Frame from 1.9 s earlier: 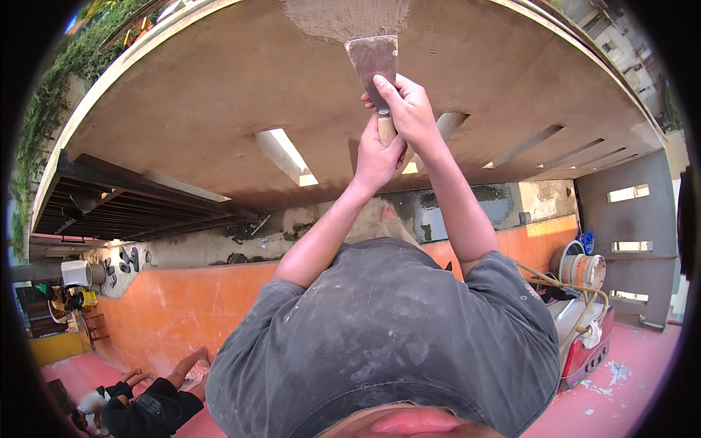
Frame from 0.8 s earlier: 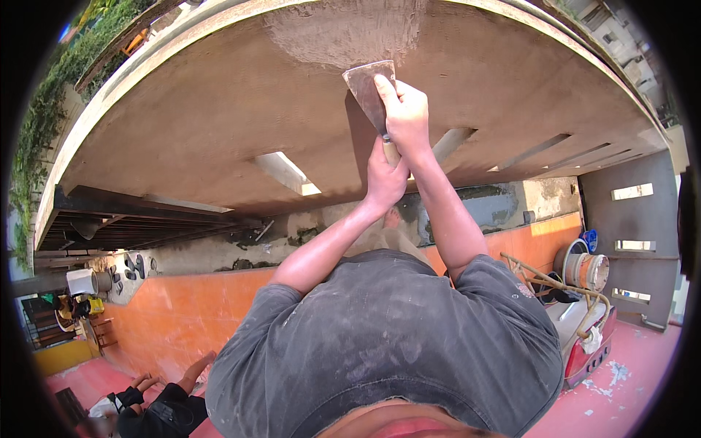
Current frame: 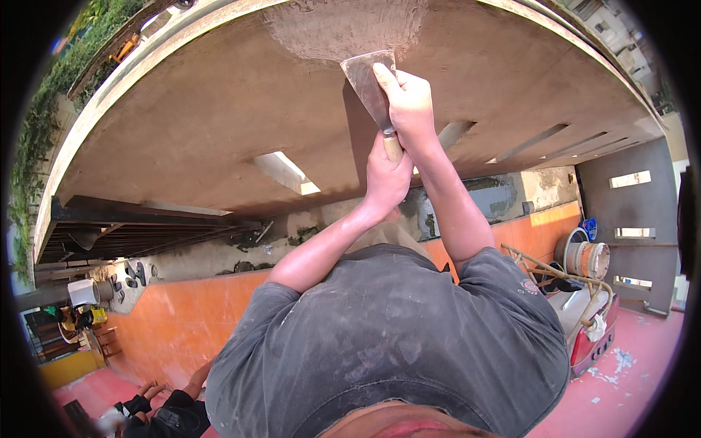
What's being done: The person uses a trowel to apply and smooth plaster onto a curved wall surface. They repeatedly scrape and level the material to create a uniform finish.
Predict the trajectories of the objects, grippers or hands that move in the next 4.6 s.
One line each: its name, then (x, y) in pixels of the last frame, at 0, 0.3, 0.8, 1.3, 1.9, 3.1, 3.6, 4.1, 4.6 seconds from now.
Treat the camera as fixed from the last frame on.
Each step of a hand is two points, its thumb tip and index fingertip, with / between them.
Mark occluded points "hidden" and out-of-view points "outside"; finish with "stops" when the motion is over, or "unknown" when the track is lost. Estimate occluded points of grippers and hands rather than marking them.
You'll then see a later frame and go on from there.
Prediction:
metal putty knife with wooden handle: (379, 104) (388, 110) (401, 104) (394, 69) (389, 62) (322, 74) (391, 154) (434, 116) (427, 98)
left hand: (413, 143)/(404, 137) (410, 155)/(402, 145) (411, 160)/(403, 139) (372, 152)/(373, 147) (352, 157)/(351, 154) (339, 156)/(338, 153) (364, 147)/(369, 139) (412, 81)/(443, 105) (386, 64)/(433, 94)
right hand: (378, 68)/(381, 96) (390, 77)/(387, 97) (404, 113)/(393, 115) (395, 79)/(383, 92) (390, 72)/(377, 87) (330, 87)/(330, 106) (395, 159)/(382, 158) (437, 133)/(429, 138) (429, 127)/(421, 121)

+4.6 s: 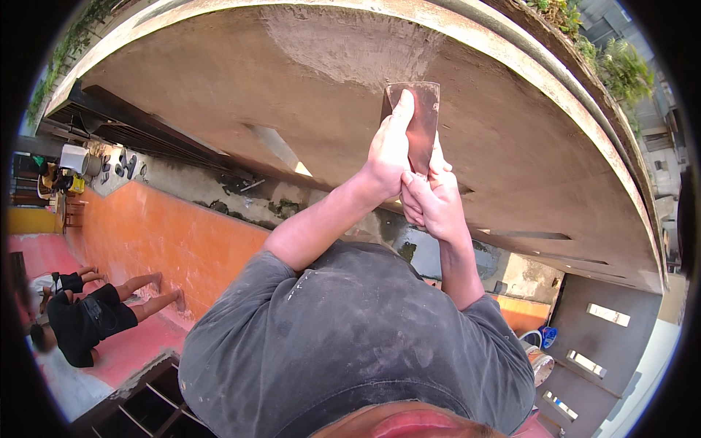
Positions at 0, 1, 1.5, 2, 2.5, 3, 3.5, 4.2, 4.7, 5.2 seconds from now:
metal putty knife with wooden handle: (418, 148) (348, 113) (409, 156) (402, 147) (403, 182) (403, 148) (380, 137) (357, 152) (393, 157) (408, 138)
left hand: (394, 96)/(427, 147) (341, 135)/(381, 139) (395, 136)/(423, 149) (398, 154)/(415, 148) (407, 182)/(414, 195) (383, 108)/(410, 143) (357, 92)/(384, 135) (329, 115)/(359, 131) (394, 146)/(412, 148) (385, 183)/(401, 163)
right hand: (406, 177)/(402, 168) (359, 132)/(345, 136) (415, 170)/(399, 177) (409, 158)/(401, 169) (408, 195)/(394, 200) (403, 158)/(399, 176) (376, 153)/(371, 176) (369, 163)/(354, 176) (395, 177)/(382, 166) (397, 161)/(437, 121)

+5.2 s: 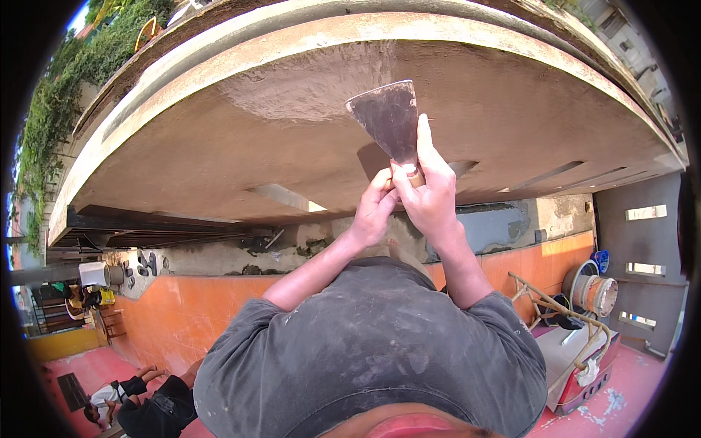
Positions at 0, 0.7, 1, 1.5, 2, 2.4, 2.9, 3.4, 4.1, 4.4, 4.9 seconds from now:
metal putty knife with wooden handle: (400, 142) (428, 154) (405, 138) (399, 125) (398, 127) (398, 106) (392, 127) (386, 129) (390, 126) (391, 129) (400, 120)
left hand: (397, 192)/(403, 167) (427, 223)/(433, 189) (425, 209)/(429, 182) (432, 215)/(438, 191) (440, 211)/(446, 188) (442, 202)/(455, 183) (432, 202)/(442, 192) (425, 202)/(429, 199) (427, 206)/(435, 195) (430, 211)/(433, 203) (429, 203)/(437, 192)
right hand: (399, 168)/(419, 117) (422, 169)/(424, 114) (404, 157)/(399, 106) (396, 141)/(387, 106) (394, 129)/(383, 101) (397, 118)/(384, 84) (387, 133)/(378, 105) (386, 126)/(376, 96) (384, 127)/(375, 98) (385, 134)/(375, 105) (393, 124)/(380, 95)

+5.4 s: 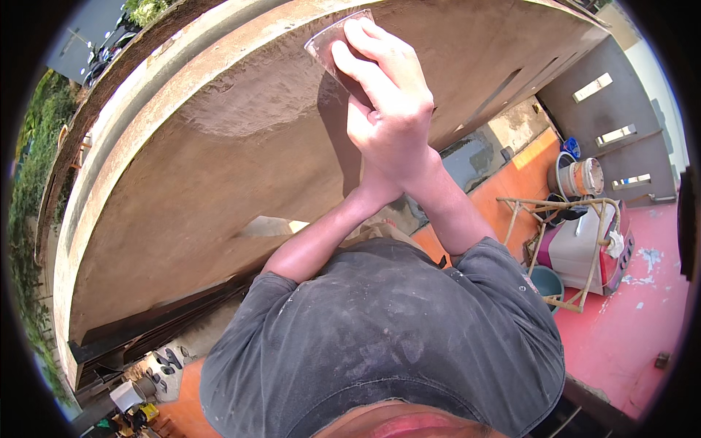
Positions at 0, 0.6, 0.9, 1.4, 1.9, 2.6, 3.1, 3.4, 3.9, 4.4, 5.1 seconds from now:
metal putty knife with wooden handle: (354, 83) (355, 95) (346, 91) (345, 87) (350, 79) (351, 89) (346, 83) (344, 84) (326, 82) (322, 82) (339, 83)
left hand: (416, 157)/(420, 149) (421, 166)/(421, 157) (420, 151)/(414, 148) (422, 148)/(421, 129) (421, 147)/(417, 143) (421, 145)/(418, 134) (417, 150)/(415, 142) (412, 145)/(411, 134) (405, 142)/(398, 154) (407, 142)/(405, 148) (409, 156)/(403, 142)
right hand: (359, 78)/(342, 53) (360, 96)/(341, 72) (351, 86)/(334, 60) (354, 79)/(335, 53) (360, 80)/(344, 53) (358, 82)/(342, 57) (353, 80)/(338, 53) (353, 76)/(336, 49) (339, 86)/(319, 62) (335, 90)/(316, 64) (350, 95)/(334, 71)

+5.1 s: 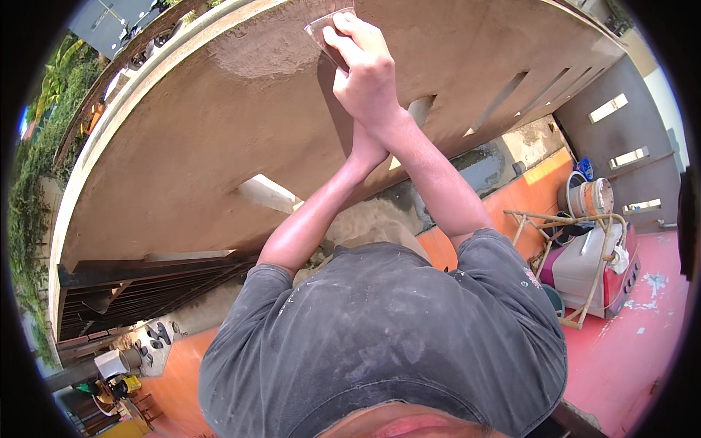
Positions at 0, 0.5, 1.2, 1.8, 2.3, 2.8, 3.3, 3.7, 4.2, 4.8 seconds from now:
metal putty knife with wooden handle: (340, 57) (402, 159) (442, 164) (351, 206) (351, 153) (343, 117) (336, 103) (340, 104) (341, 90) (346, 88)
left hand: (403, 131)/(398, 119) (431, 193)/(424, 173) (414, 234)/(417, 220) (335, 204)/(338, 181) (333, 137)/(340, 131) (332, 89)/(349, 89) (331, 70)/(353, 81) (338, 67)/(355, 78) (340, 55)/(360, 68) (345, 51)/(361, 63)
right hand: (345, 63)/(331, 40) (398, 170)/(409, 123) (424, 179)/(414, 177) (346, 222)/(342, 225) (366, 180)/(351, 172) (363, 123)/(356, 133) (353, 119)/(353, 137) (355, 120)/(356, 130) (363, 110)/(355, 115) (365, 104)/(363, 117)

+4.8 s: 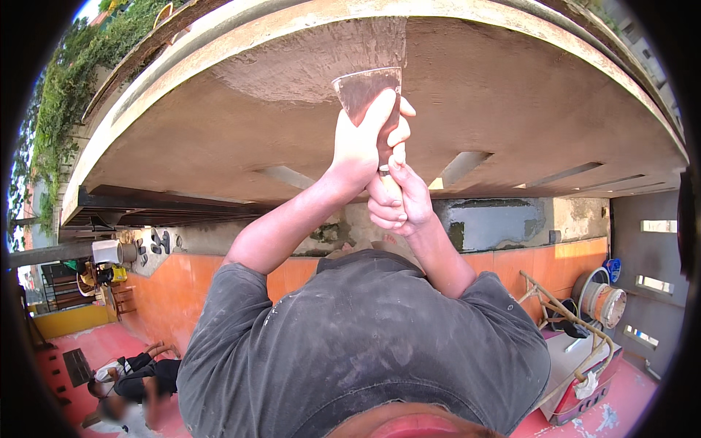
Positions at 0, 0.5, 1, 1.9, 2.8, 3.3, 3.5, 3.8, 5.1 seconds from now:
metal putty knife with wooden handle: (378, 131) (380, 121) (387, 110) (418, 153) (389, 182) (409, 190) (419, 164) (426, 148) (384, 170)
left hand: (389, 90)/(407, 108) (395, 82)/(411, 101) (398, 75)/(416, 95) (420, 159)/(431, 159) (381, 235)/(388, 207) (395, 239)/(394, 232) (422, 213)/(421, 200) (446, 195)/(441, 177) (398, 205)/(402, 182)
right hand: (396, 153)/(386, 169) (398, 151)/(387, 159) (404, 145)/(396, 158) (421, 186)/(407, 172) (373, 206)/(371, 191) (412, 175)/(411, 165) (419, 137)/(417, 133) (415, 121)/(416, 114) (368, 145)/(368, 137)

